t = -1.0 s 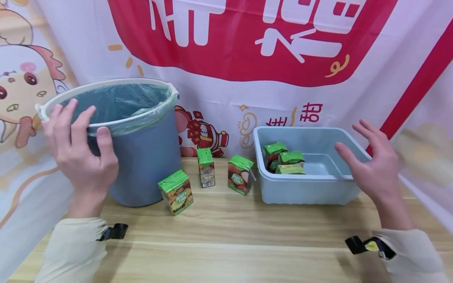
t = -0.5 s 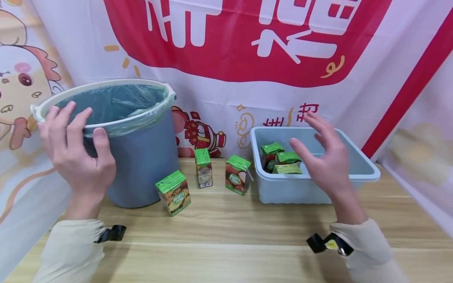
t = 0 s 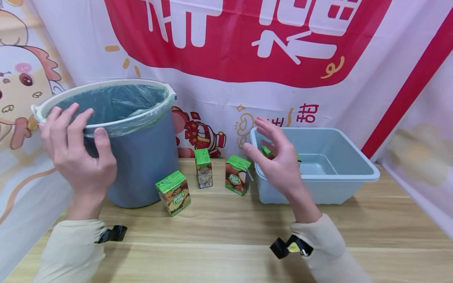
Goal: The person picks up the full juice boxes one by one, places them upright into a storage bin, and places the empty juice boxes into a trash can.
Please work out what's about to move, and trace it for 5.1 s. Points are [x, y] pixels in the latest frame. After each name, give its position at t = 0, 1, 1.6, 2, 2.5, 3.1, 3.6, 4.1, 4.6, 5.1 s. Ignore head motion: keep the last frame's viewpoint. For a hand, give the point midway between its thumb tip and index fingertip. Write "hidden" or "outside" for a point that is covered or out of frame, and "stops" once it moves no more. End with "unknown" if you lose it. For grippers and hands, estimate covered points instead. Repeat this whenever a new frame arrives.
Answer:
red and green juice box: [238, 175] [238, 175] [229, 173] [224, 177] [216, 181] [205, 149] [192, 108] [167, 85] [142, 85] [130, 96]
right hand: [246, 132] [212, 162] [218, 166] [216, 168] [211, 169] [211, 137] [211, 92] [192, 72] [161, 77] [141, 89]

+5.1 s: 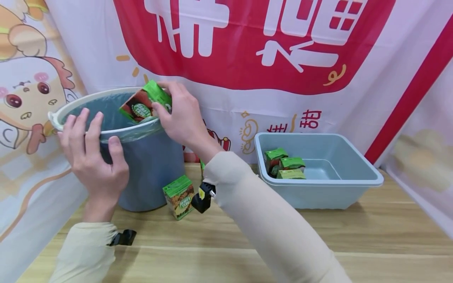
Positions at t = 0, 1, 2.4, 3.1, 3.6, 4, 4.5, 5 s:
green pineapple juice box: [203, 167] [203, 167] [203, 167] [205, 172] [207, 172] [206, 169] [200, 147] [191, 120]
right hand: [152, 96] [151, 105] [201, 136] [200, 153] [204, 159] [205, 156] [204, 133] [209, 106]

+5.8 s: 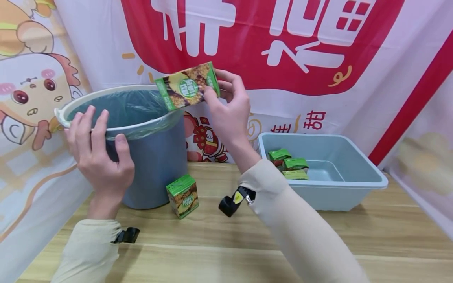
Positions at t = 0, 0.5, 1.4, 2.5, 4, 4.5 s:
green pineapple juice box: [188, 86] [162, 91] [148, 108] hidden hidden hidden
right hand: [208, 79] [175, 82] [149, 102] [148, 109] [182, 159] [174, 183]

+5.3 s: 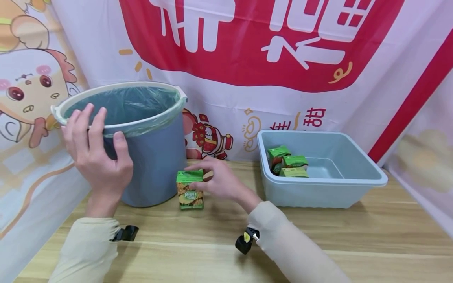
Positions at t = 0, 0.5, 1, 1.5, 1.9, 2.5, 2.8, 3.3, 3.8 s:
green pineapple juice box: [190, 189] [195, 177] [200, 155] [203, 134] [201, 114] [178, 83] [158, 82] [148, 97] [150, 105]
right hand: [184, 178] [191, 166] [199, 140] [210, 115] [217, 94] [201, 68] [177, 68] [148, 89] [147, 99]

